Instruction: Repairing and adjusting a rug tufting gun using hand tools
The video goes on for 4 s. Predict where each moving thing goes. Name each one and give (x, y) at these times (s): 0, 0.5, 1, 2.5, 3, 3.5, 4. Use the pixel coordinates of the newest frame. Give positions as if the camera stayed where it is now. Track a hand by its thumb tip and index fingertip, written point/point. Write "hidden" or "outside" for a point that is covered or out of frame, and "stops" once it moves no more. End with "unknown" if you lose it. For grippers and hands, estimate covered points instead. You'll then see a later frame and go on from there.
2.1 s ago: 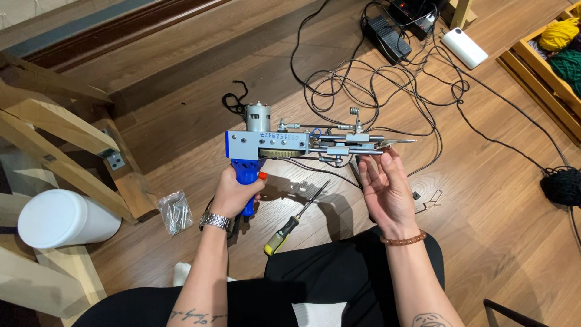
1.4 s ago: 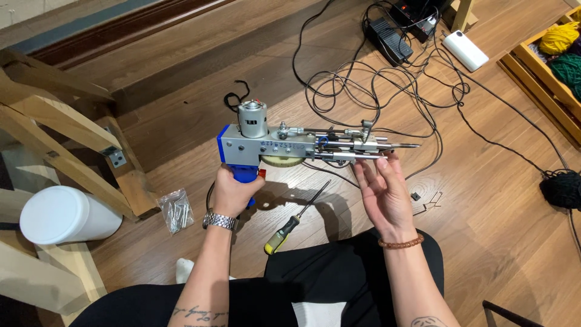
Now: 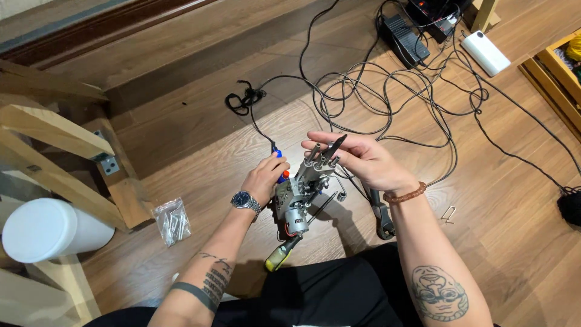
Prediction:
tufting gun with blue handle: (302, 189) (297, 181) (294, 186) (268, 218) stops
left hand: (276, 181)/(288, 166) (279, 165)/(286, 155) (283, 160)/(289, 152) outside outside outside outside
right hand: (330, 156)/(312, 134) (317, 161)/(298, 147) (312, 170)/(293, 159) outside outside outside outside

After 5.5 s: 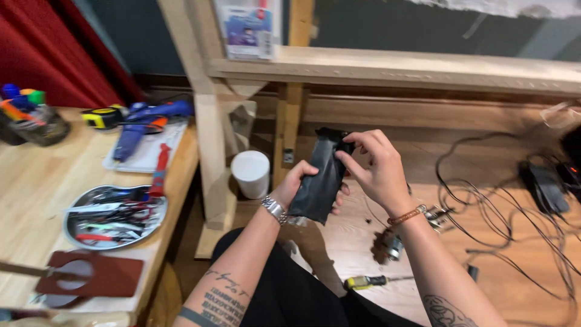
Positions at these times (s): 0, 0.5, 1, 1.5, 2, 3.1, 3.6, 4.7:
black leather tool pouch: (320, 177) (346, 202) (352, 215) (347, 228) (347, 224) (338, 209) (326, 211) (333, 210)
small silver wrench: hidden (358, 200) (363, 216) (367, 207) (370, 199) (368, 192) (391, 231) (457, 247)
left hand: (317, 170)/(343, 177) (343, 229)/(361, 219) (343, 239)/(367, 231) (355, 220)/(374, 239) (349, 237)/(377, 234) (346, 220)/(347, 206) (339, 213)/(329, 211) (397, 261)/(386, 233)
right hand: (340, 153)/(345, 138) (370, 211)/(367, 194) (375, 217)/(373, 212) (369, 219)/(365, 216) (382, 199)/(377, 190) (385, 179)/(387, 178) (402, 211)/(401, 202) (458, 250)/(459, 238)

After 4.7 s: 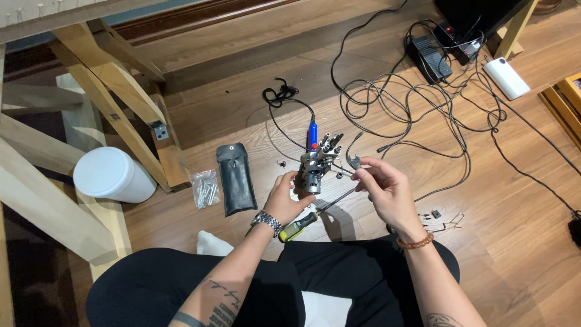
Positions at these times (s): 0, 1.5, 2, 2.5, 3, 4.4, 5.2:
tufting gun with blue handle: (314, 166) (345, 153) (347, 154) (345, 145) (351, 130) (362, 171) (334, 156)
small silver wrench: (358, 169) (373, 170) (359, 175) (353, 167) (350, 152) (384, 151) (377, 157)
black power cord of the tufting gun: (290, 100) (290, 100) (290, 100) (290, 100) (290, 100) (284, 155) (316, 136)
left hand: (314, 200)/(296, 175) (335, 176)/(306, 157) (318, 180)/(314, 150) (320, 173)/(321, 148) (321, 165)/(322, 142) (280, 168)/(279, 154) (312, 209)/(305, 202)
right hand: (359, 172)/(357, 159) (368, 174)/(368, 171) (344, 176)/(345, 168) (332, 175)/(337, 151) (328, 160)/(329, 141) (362, 151)/(361, 156) (352, 153)/(343, 152)

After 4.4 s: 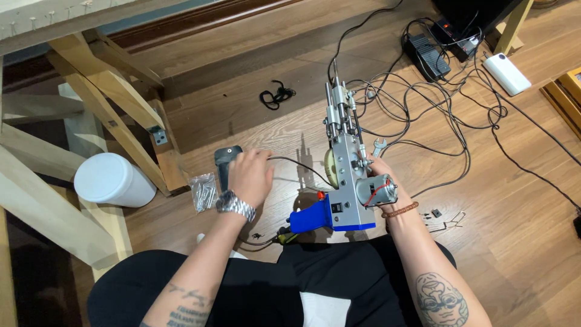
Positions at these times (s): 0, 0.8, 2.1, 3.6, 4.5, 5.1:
tufting gun with blue handle: (348, 173) (308, 160) (315, 173) (325, 187) (322, 185) (318, 185)
small silver wrench: (377, 152) (366, 158) (417, 130) (429, 141) (423, 148) (425, 140)
black power cord of the tufting gun: (277, 158) (294, 141) stops
left hand: (274, 171)/(273, 157) (306, 212)/(298, 205) (286, 202)/(266, 208) (293, 208)/(290, 206) (293, 209)/(285, 209) (293, 209)/(275, 209)
right hand: (355, 152)/(355, 157) (341, 155)/(333, 154) (416, 134)/(409, 120) (438, 150)/(419, 141) (417, 148)/(428, 159) (423, 127)/(425, 140)

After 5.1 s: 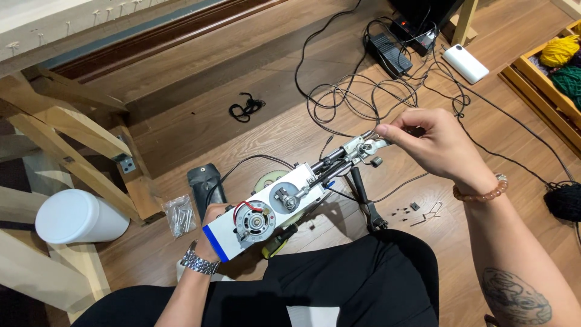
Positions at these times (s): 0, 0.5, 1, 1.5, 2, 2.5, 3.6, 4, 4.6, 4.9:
tufting gun with blue handle: (287, 197) (291, 198) (289, 203) (287, 203) (285, 201) (284, 193) (282, 186) (274, 193) (274, 176) (277, 173)
small silver wrench: (381, 144) (379, 148) (381, 155) (383, 154) (385, 155) (377, 148) (386, 156) (379, 172) (374, 173) (371, 168)
left hand: (264, 225)/(246, 228) (264, 227)/(243, 230) (261, 230)/(242, 233) (261, 230)/(239, 235) (242, 232)/(238, 210) (230, 255)/(227, 238) (260, 222)/(248, 198) (243, 226)/(227, 197) (248, 196)/(236, 177) (257, 207)/(233, 185)
right hand: (377, 131)/(382, 143) (374, 136)/(381, 148) (378, 132)/(399, 153) (379, 129)/(402, 151) (382, 130)/(410, 150) (384, 143)/(391, 149) (382, 160)/(386, 158) (382, 172)/(378, 172) (378, 164)/(395, 186) (377, 161)/(393, 188)

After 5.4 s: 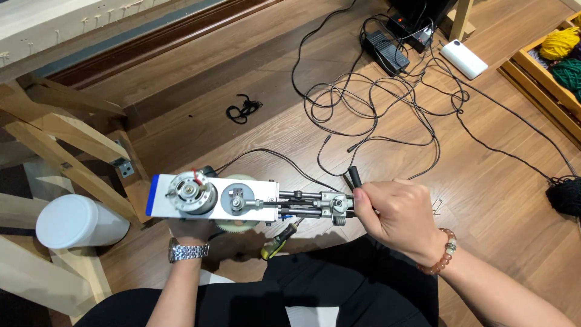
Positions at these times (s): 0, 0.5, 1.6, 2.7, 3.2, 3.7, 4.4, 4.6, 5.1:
tufting gun with blue handle: (245, 200) (251, 211) (247, 194) (263, 186) (262, 185) (249, 151) (251, 166) (247, 162) (233, 160)
small silver wrench: (351, 203) (360, 230) hidden (325, 241) (325, 241) (325, 241) (309, 239) (300, 229) (281, 212)
yellow and black screwdriver: (286, 233) (286, 233) (286, 233) (286, 233) (286, 233) (286, 233) (286, 233) (274, 240) (261, 201)
left hand: (192, 180)/(199, 175) (212, 162)/(213, 160) (224, 177)/(217, 176) (224, 185)/(207, 189) (224, 184)/(206, 187) (222, 191)/(197, 176) (216, 181)/(205, 167) (206, 179)/(201, 167) (180, 181)/(184, 170)
right hand: (358, 191)/(377, 216) (359, 208)/(385, 225) (329, 165)/(331, 194) (334, 194)/(327, 191) (337, 191)/(332, 191) (330, 213)/(333, 213) (322, 247)/(321, 238) (314, 241)/(311, 227) (296, 206)/(298, 206)

